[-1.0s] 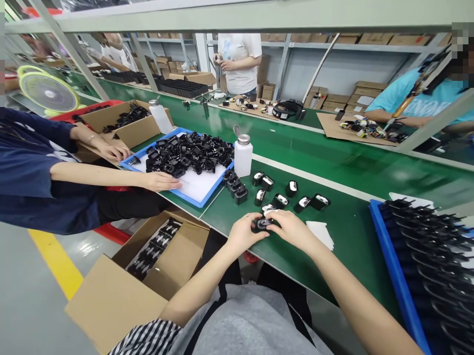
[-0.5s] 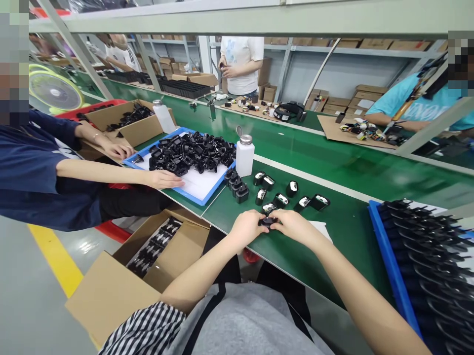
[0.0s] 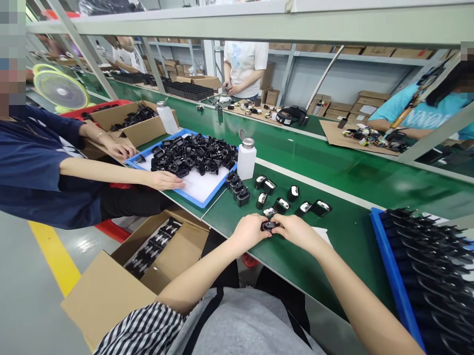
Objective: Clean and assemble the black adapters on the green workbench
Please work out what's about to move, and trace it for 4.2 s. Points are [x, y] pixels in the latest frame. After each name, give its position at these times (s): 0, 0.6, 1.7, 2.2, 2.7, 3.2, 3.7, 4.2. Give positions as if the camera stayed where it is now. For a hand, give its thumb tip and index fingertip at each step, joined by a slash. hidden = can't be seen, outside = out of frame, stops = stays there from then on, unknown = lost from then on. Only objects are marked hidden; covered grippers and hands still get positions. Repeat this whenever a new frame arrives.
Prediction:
black adapter with cover: [269, 226] [272, 224] [273, 226] [258, 220] stops
black adapter body with white insert: [281, 205] [281, 205] [281, 205] [281, 205] [281, 205] [291, 234] [295, 238] [296, 236]
left hand: [270, 233]/[268, 223] [268, 236]/[264, 229] [273, 233]/[264, 233] [196, 169]/[191, 173] unknown
right hand: [275, 227]/[271, 226] [276, 230]/[271, 231] [276, 229]/[270, 229] [262, 223]/[256, 214] [300, 213]/[292, 207] [297, 230]/[294, 224] [296, 237]/[289, 228] [294, 241]/[288, 235]

